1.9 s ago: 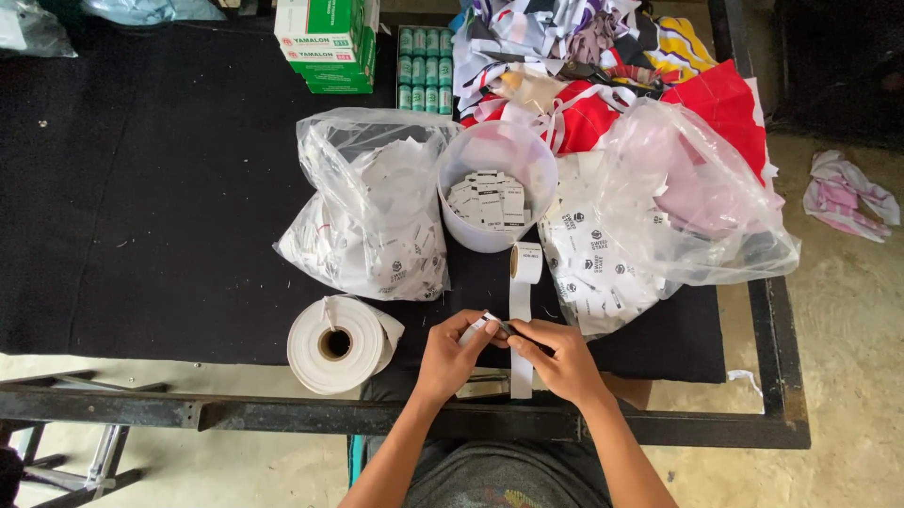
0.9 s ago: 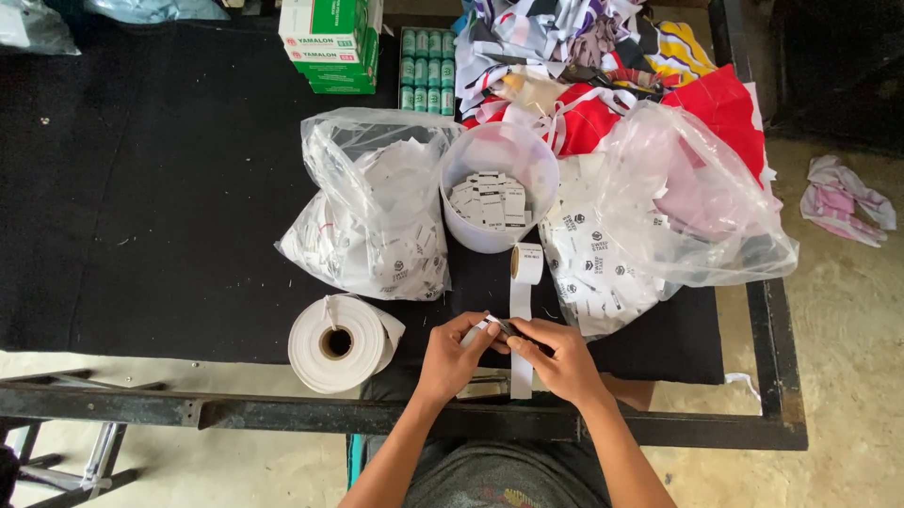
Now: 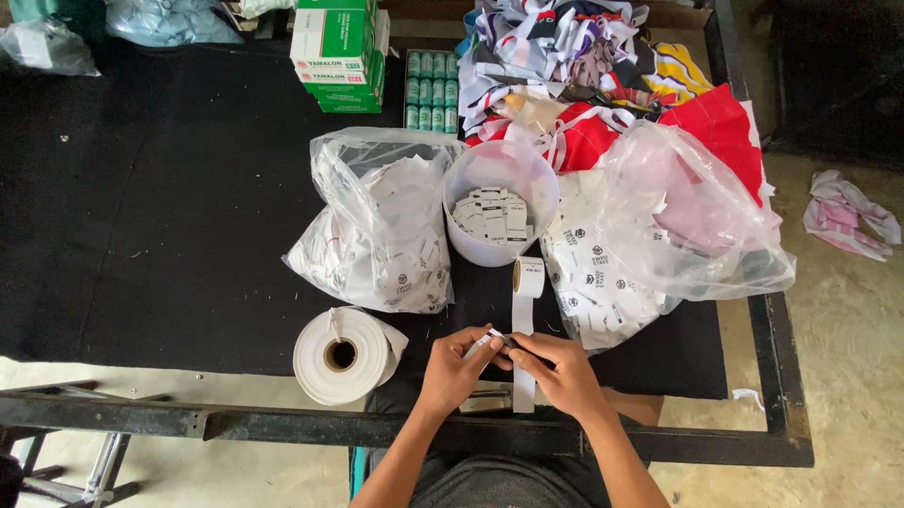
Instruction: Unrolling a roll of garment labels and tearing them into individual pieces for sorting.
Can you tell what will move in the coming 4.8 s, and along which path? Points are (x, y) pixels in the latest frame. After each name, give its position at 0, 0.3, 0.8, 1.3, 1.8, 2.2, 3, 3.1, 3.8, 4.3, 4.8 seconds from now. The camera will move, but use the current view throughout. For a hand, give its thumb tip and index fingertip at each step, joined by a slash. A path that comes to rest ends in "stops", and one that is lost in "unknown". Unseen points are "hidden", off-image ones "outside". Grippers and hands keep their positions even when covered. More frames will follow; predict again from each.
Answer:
folded stack of white labels: (482, 343) (483, 342) (482, 341) (479, 342) (481, 342) (482, 341) (495, 356) (493, 356) (492, 348) (501, 323) (492, 322)
black thread snips: (521, 349) (521, 348) (521, 348) (521, 348) (523, 346) (523, 344) (544, 348) (549, 343) (562, 342) (572, 338) (576, 346)
left hand: (502, 340)/(511, 348) (501, 339)/(511, 347) (501, 337)/(510, 346) (501, 338)/(508, 350) (501, 339)/(509, 344) (502, 340)/(503, 340) (516, 355)/(515, 349) (516, 355)/(514, 355) (503, 347)/(505, 346) (480, 326)/(488, 322) (495, 325)/(501, 311)
right hand: (514, 357)/(506, 334) (513, 355)/(505, 334) (513, 354)/(503, 339) (513, 354)/(503, 336) (520, 351)/(512, 333) (517, 354)/(514, 332) (520, 346)/(520, 356) (530, 339)/(529, 350) (540, 334)/(538, 345) (552, 330)/(550, 330) (551, 333)/(548, 341)

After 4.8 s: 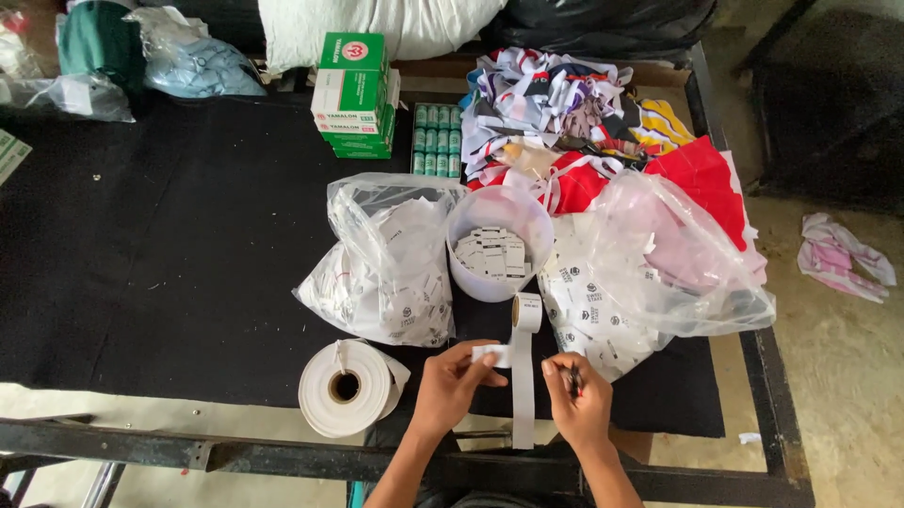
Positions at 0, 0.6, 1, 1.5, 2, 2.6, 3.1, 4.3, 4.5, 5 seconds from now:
folded stack of white labels: (492, 356) (508, 378) (528, 368) (498, 315) (515, 252) (515, 255) (515, 257) hidden hidden hidden
black thread snips: (572, 381) (544, 397) (559, 383) (554, 384) (552, 384) (550, 383) (547, 384) (555, 397) (557, 394) (545, 389)
left hand: (494, 359)/(500, 346) (508, 373)/(508, 377) (492, 358)/(497, 354) (500, 326)/(499, 307) (516, 250)/(521, 224) (504, 248)/(516, 242) (489, 249)/(494, 253) (521, 456)/(535, 440) (512, 428)/(525, 430) (514, 463)/(538, 457)
right hand: (548, 368)/(546, 376) (520, 387)/(518, 386) (537, 370)/(534, 365) (533, 374)/(530, 359) (531, 371)/(525, 359) (529, 369)/(521, 358) (527, 371)/(519, 368) (525, 381)/(548, 414) (536, 380)/(523, 368) (535, 388)/(512, 359)

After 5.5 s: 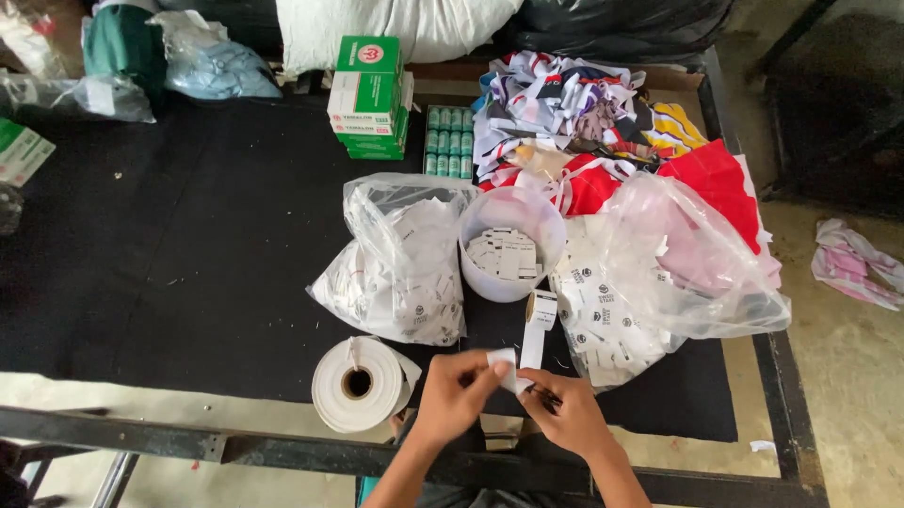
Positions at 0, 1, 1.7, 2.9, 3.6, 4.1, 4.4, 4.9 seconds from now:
black thread snips: (548, 401) (561, 384) (556, 384) (552, 393) stops
left hand: (506, 359)/(480, 395) (497, 358)/(495, 338) (511, 376)/(514, 369) (512, 377)/(516, 373) stops
right hand: (521, 395)/(515, 374) (534, 376)/(529, 376) (526, 380)/(530, 364) stops

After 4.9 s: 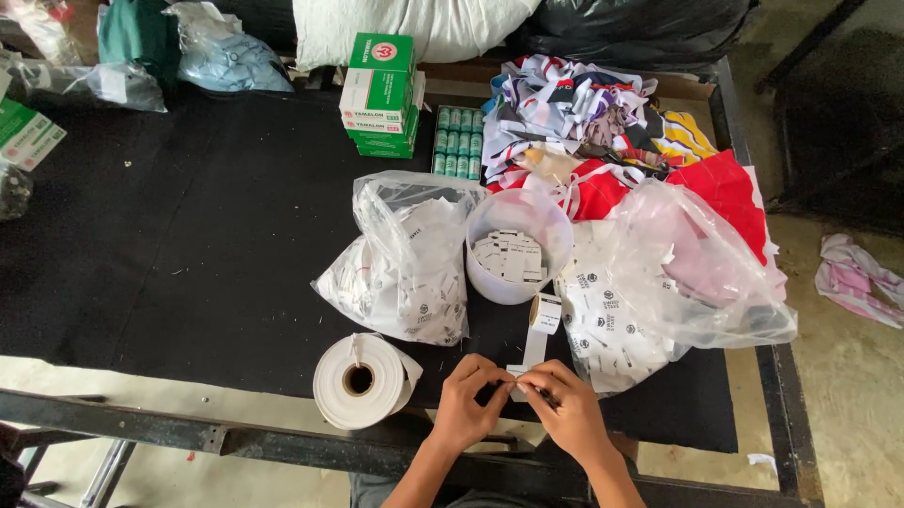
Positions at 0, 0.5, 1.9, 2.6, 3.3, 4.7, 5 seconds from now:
black thread snips: (547, 398) (547, 396) (548, 394) (550, 395) (554, 395) (559, 382) (557, 378)
left hand: (512, 381)/(514, 379) (510, 379)/(512, 375) (509, 378)/(511, 377) (509, 376)/(510, 375) (515, 382)/(514, 366) (534, 413)/(535, 415) (536, 430)/(542, 431)
right hand: (524, 387)/(517, 382) (524, 386)/(518, 381) (523, 386)/(519, 383) (525, 383)/(521, 383) (526, 384)/(521, 381) (544, 368)/(533, 350) (540, 368)/(535, 340)

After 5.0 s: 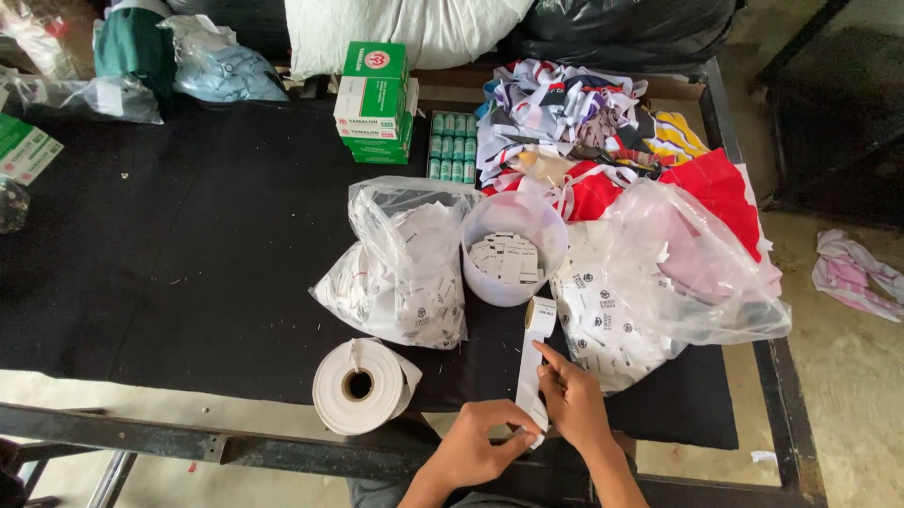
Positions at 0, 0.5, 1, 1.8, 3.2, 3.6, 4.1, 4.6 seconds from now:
black thread snips: (557, 380) (549, 376) (554, 389) (535, 392) (547, 404) stops
left hand: (536, 433)/(543, 433) (528, 434)/(534, 433) (503, 382)/(504, 378) (498, 380)/(497, 364) (508, 391)/(512, 385) stops
right hand: (540, 370)/(534, 342) (531, 369)/(538, 324) (535, 380)/(530, 363) (518, 397)/(514, 380) (518, 399)/(507, 395) stops

